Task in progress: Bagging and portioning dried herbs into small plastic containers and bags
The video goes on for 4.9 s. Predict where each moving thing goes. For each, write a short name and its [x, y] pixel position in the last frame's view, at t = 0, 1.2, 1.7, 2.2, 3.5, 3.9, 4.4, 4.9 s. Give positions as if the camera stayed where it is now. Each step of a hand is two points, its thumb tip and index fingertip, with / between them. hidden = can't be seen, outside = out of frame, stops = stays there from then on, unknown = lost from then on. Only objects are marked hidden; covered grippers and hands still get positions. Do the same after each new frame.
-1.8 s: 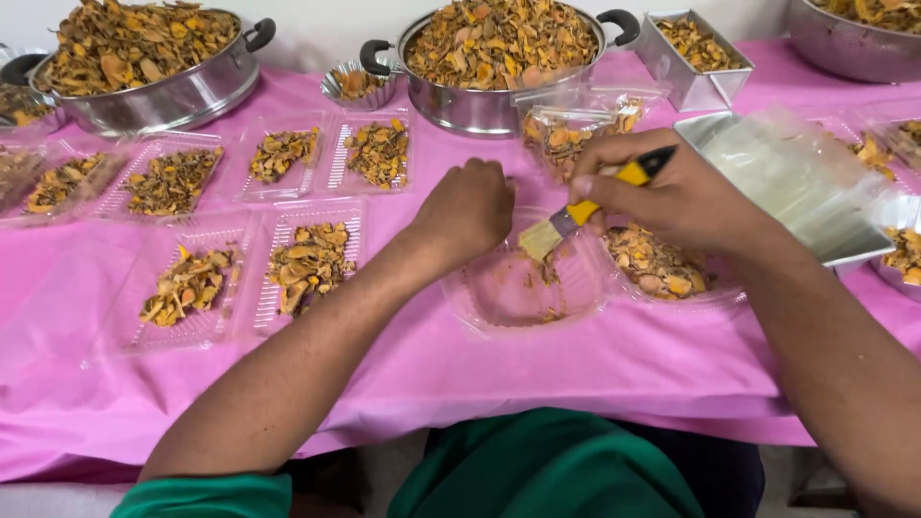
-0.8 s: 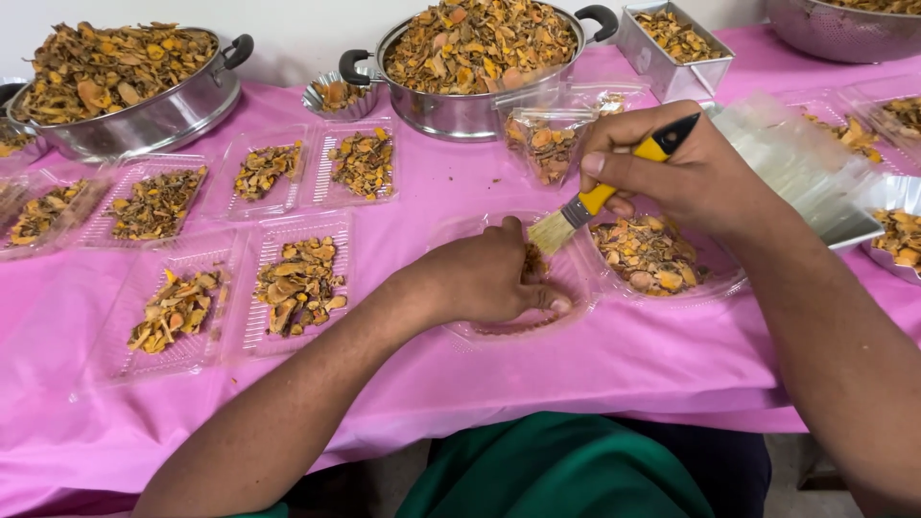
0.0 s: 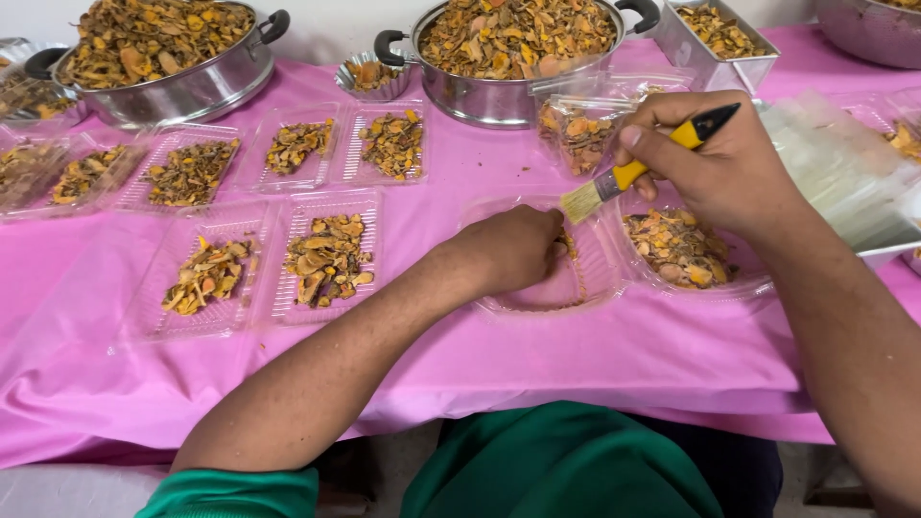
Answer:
yellow and black paintbrush: [636, 168] [632, 157] [649, 169] [677, 122] [675, 138] [692, 112] [657, 123] [659, 139]
left hand: [552, 246]/[544, 247] [559, 231]/[542, 250] [554, 249]/[538, 262] [572, 209]/[534, 223] [550, 129]/[540, 170] [537, 122]/[525, 165] [524, 114]/[516, 167] [540, 120]/[538, 165]
right hand: [616, 132]/[615, 160] [615, 128]/[604, 151] [628, 135]/[624, 159] [682, 85]/[672, 106] [682, 101]/[666, 113] [706, 79]/[692, 97] [676, 107]/[676, 116] [670, 108]/[655, 121]

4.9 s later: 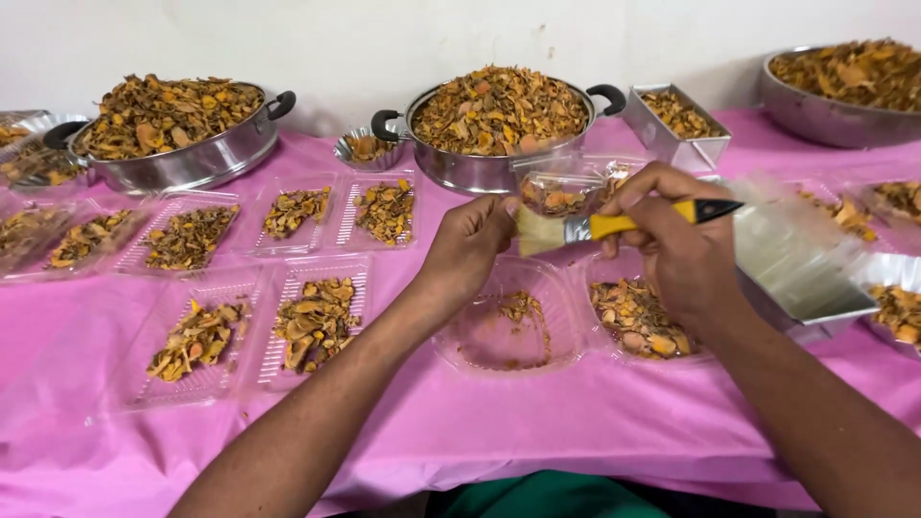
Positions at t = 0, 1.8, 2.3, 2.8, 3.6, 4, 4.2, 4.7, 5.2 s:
yellow and black paintbrush: [619, 224] hidden hidden [605, 478] [589, 229] [543, 296] [545, 276] [544, 280] [565, 313]
left hand: [516, 203]/[515, 242] [512, 248]/[509, 241] [524, 246]/[520, 243] [502, 254]/[494, 240] [503, 259]/[500, 276] [472, 283]/[483, 269] [471, 286]/[484, 271] [465, 280]/[484, 271] [454, 284]/[464, 285]

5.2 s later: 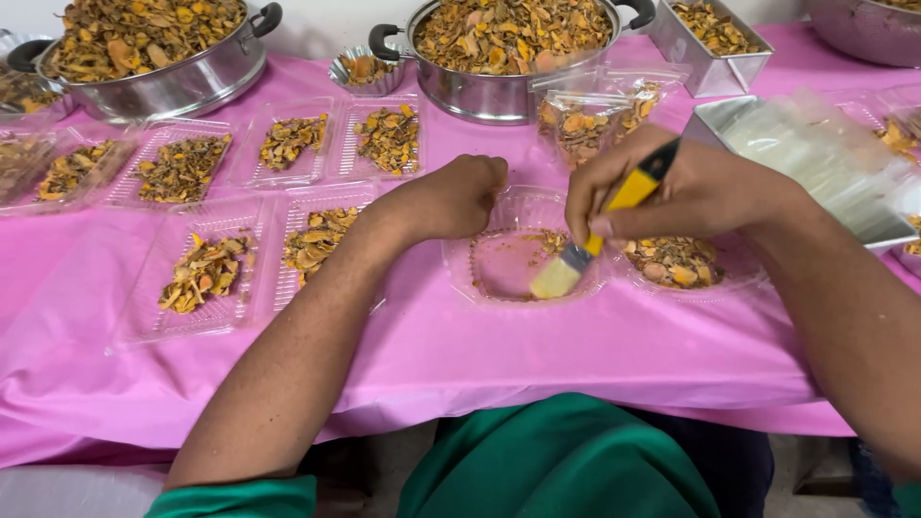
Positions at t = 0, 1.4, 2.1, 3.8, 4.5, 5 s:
yellow and black paintbrush: [604, 223] [628, 120] [624, 134] [901, 256] hidden hidden
left hand: [475, 204]/[485, 206] [555, 222]/[539, 225] [533, 246]/[552, 241] [563, 231]/[532, 215] [559, 240]/[526, 231] [551, 229]/[529, 217]
right hand: [586, 231]/[579, 240] [602, 120]/[605, 130] [607, 117]/[607, 127] [809, 185]/[679, 178] outside unknown

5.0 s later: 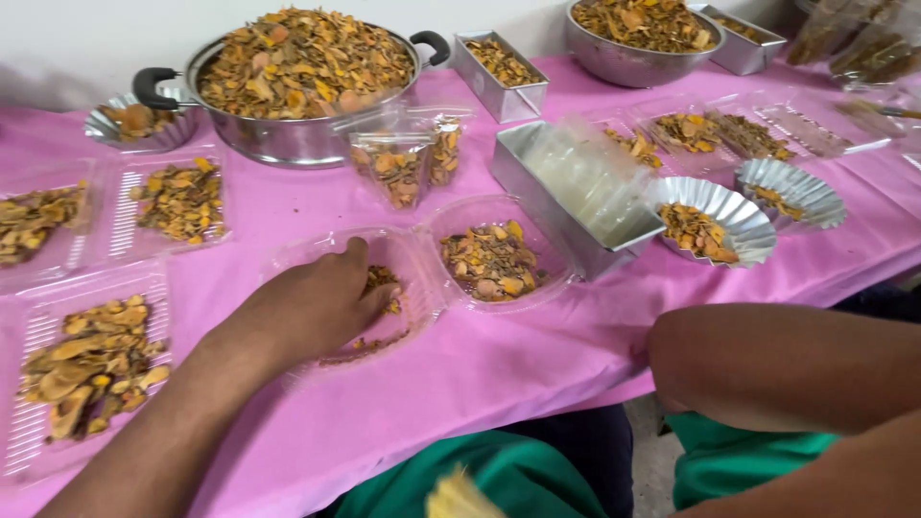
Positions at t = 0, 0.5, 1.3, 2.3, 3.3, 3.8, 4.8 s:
yellow and black paintbrush: hidden [571, 220] [383, 187] [365, 271] [378, 269] [384, 256] [382, 253]
left hand: [383, 289]/[362, 277] [364, 294]/[362, 277] [361, 302]/[355, 288] [321, 289]/[318, 267] [322, 300]/[324, 272] [320, 308]/[325, 280] [353, 317]/[344, 300]

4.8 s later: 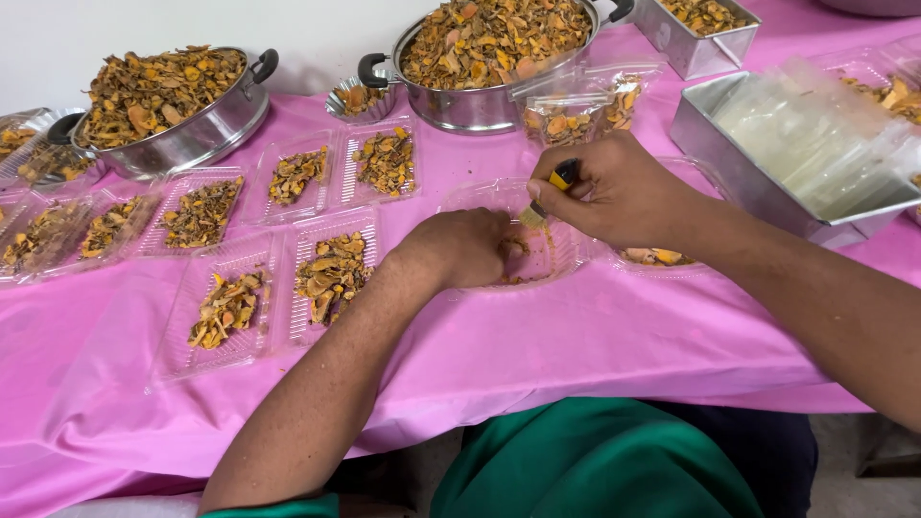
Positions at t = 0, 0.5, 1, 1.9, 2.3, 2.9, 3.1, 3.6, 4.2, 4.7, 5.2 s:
yellow and black paintbrush: [551, 191] [547, 194] [536, 209] [543, 200] [544, 201] [544, 198] [547, 195] [590, 134] [604, 179] [603, 211] [594, 230]
left hand: [515, 254]/[506, 240] [503, 251]/[505, 242] [477, 260]/[480, 255] [482, 254]/[486, 250] [520, 253]/[491, 236] [507, 265]/[499, 241] [508, 268]/[499, 241] [493, 202]/[488, 212] [514, 162]/[485, 183] [507, 161]/[487, 181] [519, 164]/[501, 185]
right hand: [538, 188]/[531, 197] [537, 192]/[523, 204] [530, 211]/[519, 216] [537, 195]/[525, 200] [541, 195]/[530, 196] [541, 194]/[530, 194] [543, 193]/[532, 193] [574, 125]/[565, 135] [602, 191]/[597, 195] [600, 207]/[593, 208] [586, 240]/[585, 228]

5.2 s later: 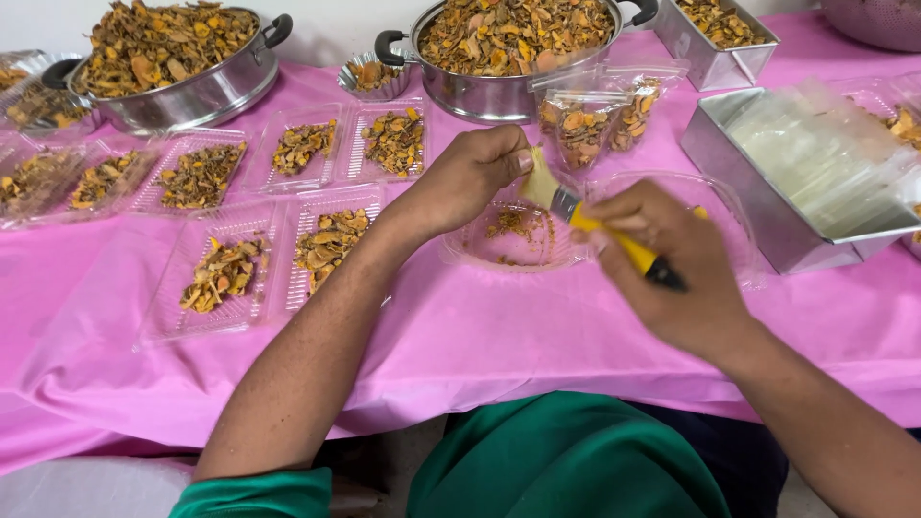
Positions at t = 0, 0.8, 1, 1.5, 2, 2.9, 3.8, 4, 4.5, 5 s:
yellow and black paintbrush: [602, 227] [605, 296] [610, 280] [554, 210] [554, 188] [546, 217] [542, 196] [549, 183] [540, 207] [549, 200]
left hand: [530, 156]/[511, 176] [607, 169]/[629, 167] [502, 164]/[494, 174] [483, 183]/[473, 186] [461, 194]/[474, 184] [456, 211]/[470, 187] [477, 247]/[477, 255] [480, 243]/[483, 246] [476, 249]/[476, 251] [499, 244]/[484, 253]
right hand: [593, 236]/[592, 225] [601, 314]/[595, 288] [605, 304]/[600, 274] [554, 224]/[528, 222] [541, 200]/[526, 200] [538, 221]/[527, 233] [535, 188]/[525, 201] [542, 164]/[527, 176] [534, 199]/[520, 202] [545, 192]/[531, 197]

